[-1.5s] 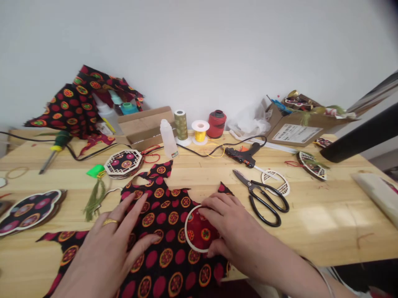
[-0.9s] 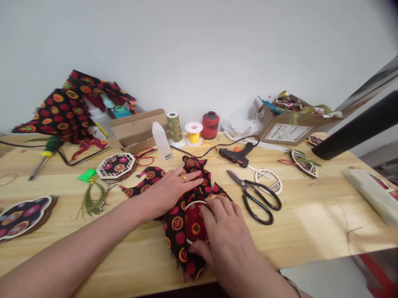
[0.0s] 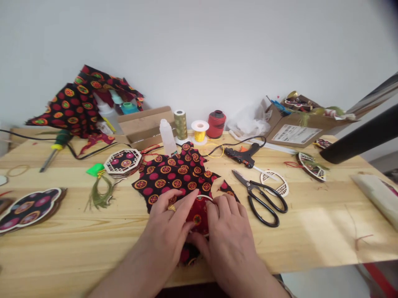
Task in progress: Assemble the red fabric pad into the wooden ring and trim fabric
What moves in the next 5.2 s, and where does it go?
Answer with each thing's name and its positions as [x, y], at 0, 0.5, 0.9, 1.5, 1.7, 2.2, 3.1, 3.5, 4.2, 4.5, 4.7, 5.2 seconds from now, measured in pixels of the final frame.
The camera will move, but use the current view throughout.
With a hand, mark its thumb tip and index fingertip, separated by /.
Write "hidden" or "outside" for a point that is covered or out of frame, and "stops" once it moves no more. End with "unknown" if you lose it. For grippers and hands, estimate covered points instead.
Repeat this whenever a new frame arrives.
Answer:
wooden ring with red fabric pad: [200, 217] [201, 217] [202, 216] [202, 217] [202, 217] [201, 218] [204, 215] [204, 215] [205, 214] [204, 217] [205, 223] [204, 240]
black patterned fabric piece: [177, 182] [177, 182] [177, 182] [177, 182] [177, 182] [168, 182] [198, 175] [189, 181] [201, 178] [201, 178] [199, 182] [195, 188]
black scissors: [259, 195] [259, 195] [259, 195] [259, 195] [259, 195] [259, 195] [259, 195] [260, 195] [262, 196] [264, 201] [274, 216] [285, 277]
left hand: [185, 216]/[198, 191] [191, 216]/[202, 189] [193, 214]/[204, 188] [193, 219]/[203, 190] [193, 220]/[204, 190] [195, 228]/[205, 192] [192, 222]/[221, 193] [195, 218]/[224, 194] [198, 220]/[219, 190] [197, 226]/[219, 195] [194, 231]/[218, 201] [187, 250]/[213, 212]
right hand: [191, 232]/[205, 210] [190, 235]/[206, 208] [190, 237]/[206, 205] [191, 253]/[206, 202] [196, 251]/[205, 202] [186, 170]/[182, 170] [215, 165]/[204, 165] [185, 166]/[171, 165] [273, 213]/[268, 200] [277, 214]/[268, 204] [284, 235]/[272, 221] outside

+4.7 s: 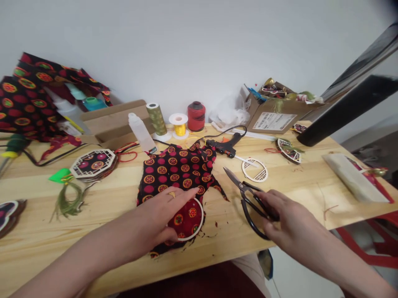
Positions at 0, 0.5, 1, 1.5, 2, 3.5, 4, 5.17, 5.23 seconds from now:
wooden ring with red fabric pad: [185, 218] [186, 233] stops
black scissors: [250, 201] [256, 256] [252, 255] [248, 253] [244, 249] [240, 253] [243, 246] [241, 237] [239, 236]
left hand: [174, 227]/[198, 194] [170, 246]/[193, 206] [171, 247]/[194, 209] [170, 247]/[193, 215] [170, 247]/[190, 214] [168, 243]/[191, 212] stops
right hand: [261, 218]/[251, 207] [249, 280]/[248, 280] [238, 249]/[242, 275] [233, 246]/[239, 274] [228, 244]/[246, 270] [221, 263]/[246, 270] [223, 257]/[249, 260] [221, 250]/[249, 249] [221, 249]/[248, 248]

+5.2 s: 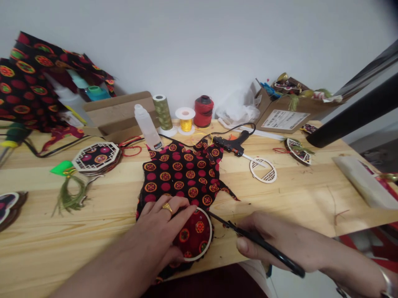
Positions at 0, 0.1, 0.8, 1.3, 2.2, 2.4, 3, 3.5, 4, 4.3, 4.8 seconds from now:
black scissors: [253, 240] [251, 239] [251, 233] [254, 234] [254, 227] [251, 222] [246, 217] [244, 219] [247, 219] [260, 225] [260, 230]
left hand: [175, 242]/[196, 209] [174, 243]/[195, 210] [173, 244]/[194, 212] [175, 245]/[196, 213] [173, 246]/[195, 213] [173, 245]/[196, 217] [174, 244]/[194, 215] [175, 243]/[194, 215] [182, 242]/[196, 216] [184, 234]/[198, 214] [178, 244]/[198, 217]
right hand: [231, 253]/[259, 252] [231, 251]/[258, 251] [228, 237]/[253, 242] [247, 262]/[266, 256] [241, 238]/[273, 240] [237, 229]/[264, 238] [229, 236]/[251, 230] [230, 230]/[247, 231] [230, 238]/[255, 225] [245, 247]/[267, 233] [233, 249]/[246, 245]

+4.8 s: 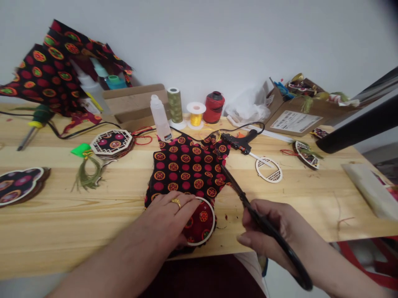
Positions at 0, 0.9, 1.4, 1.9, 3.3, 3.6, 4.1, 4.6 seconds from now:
wooden ring with red fabric pad: [196, 221] [195, 223] [194, 221] [194, 223] [195, 222] [195, 222] [200, 218] [203, 215]
black patterned fabric piece: [188, 171] [187, 175] [187, 175] [187, 175] [193, 178] [194, 177] [198, 174] [201, 173]
black scissors: [262, 223] [268, 193] stops
left hand: [181, 231]/[201, 207] [186, 233]/[204, 210] [180, 232]/[199, 203] [167, 213]/[173, 187] [179, 213]/[170, 228] [180, 208]/[177, 210] [189, 208]/[181, 196] [195, 210]/[192, 195]
right hand: [235, 238]/[248, 237] [229, 231]/[219, 220] [200, 238]/[196, 203] [197, 238]/[192, 204] [194, 242]/[195, 202] [194, 242]/[195, 201] [196, 238]/[200, 199] [199, 237]/[204, 197]

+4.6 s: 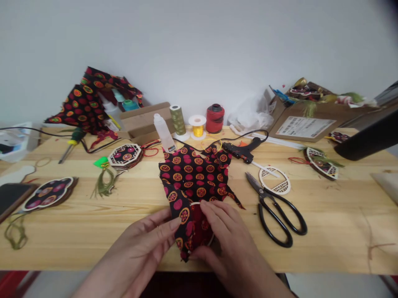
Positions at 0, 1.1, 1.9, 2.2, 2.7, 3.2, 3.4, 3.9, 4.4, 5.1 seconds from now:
wooden ring with red fabric pad: [199, 226] [196, 227] [184, 233] [182, 239] [185, 242] [186, 241] [186, 241] [188, 239] [195, 233] [189, 232]
black patterned fabric piece: [194, 183] [193, 182] [183, 185] [184, 186] stops
left hand: [187, 220]/[186, 204] [200, 212]/[199, 198] [182, 213]/[188, 198] [183, 219]/[188, 199] [184, 221]/[188, 201] [184, 221]/[188, 202] [177, 210]/[186, 201] [176, 200]/[187, 207] [171, 221]/[182, 199] [182, 219]/[191, 198]
right hand: [195, 248]/[200, 207] [201, 240]/[198, 208] [218, 232]/[208, 221] [190, 234]/[187, 231] [189, 223]/[196, 223] [190, 220]/[201, 225] [190, 220]/[201, 225] [193, 221]/[202, 229] [201, 213]/[211, 223] [197, 210]/[208, 218]

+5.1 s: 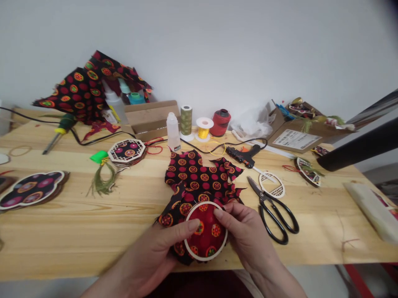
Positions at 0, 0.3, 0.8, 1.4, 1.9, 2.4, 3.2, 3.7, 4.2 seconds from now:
wooden ring with red fabric pad: [206, 231] [204, 233] [203, 235] [203, 236] [195, 235] [187, 231] [183, 225] [186, 228] [189, 233]
black scissors: [271, 207] [271, 207] [271, 207] [271, 207] [271, 207] [269, 210] [262, 267] [237, 265] [238, 262]
left hand: [202, 218]/[203, 199] [201, 214]/[201, 201] [201, 211]/[201, 203] [202, 209]/[201, 204] [196, 208]/[195, 207] [191, 204]/[185, 197] [185, 204]/[179, 190] [186, 200]/[179, 187] [191, 207]/[179, 189]
right hand: [215, 210]/[221, 218] [212, 214]/[219, 221] [211, 215]/[218, 221] [212, 217]/[219, 224] [235, 209]/[229, 220] [280, 213]/[278, 200] [252, 264]/[253, 294] [245, 267]/[226, 277] [249, 259]/[221, 284]

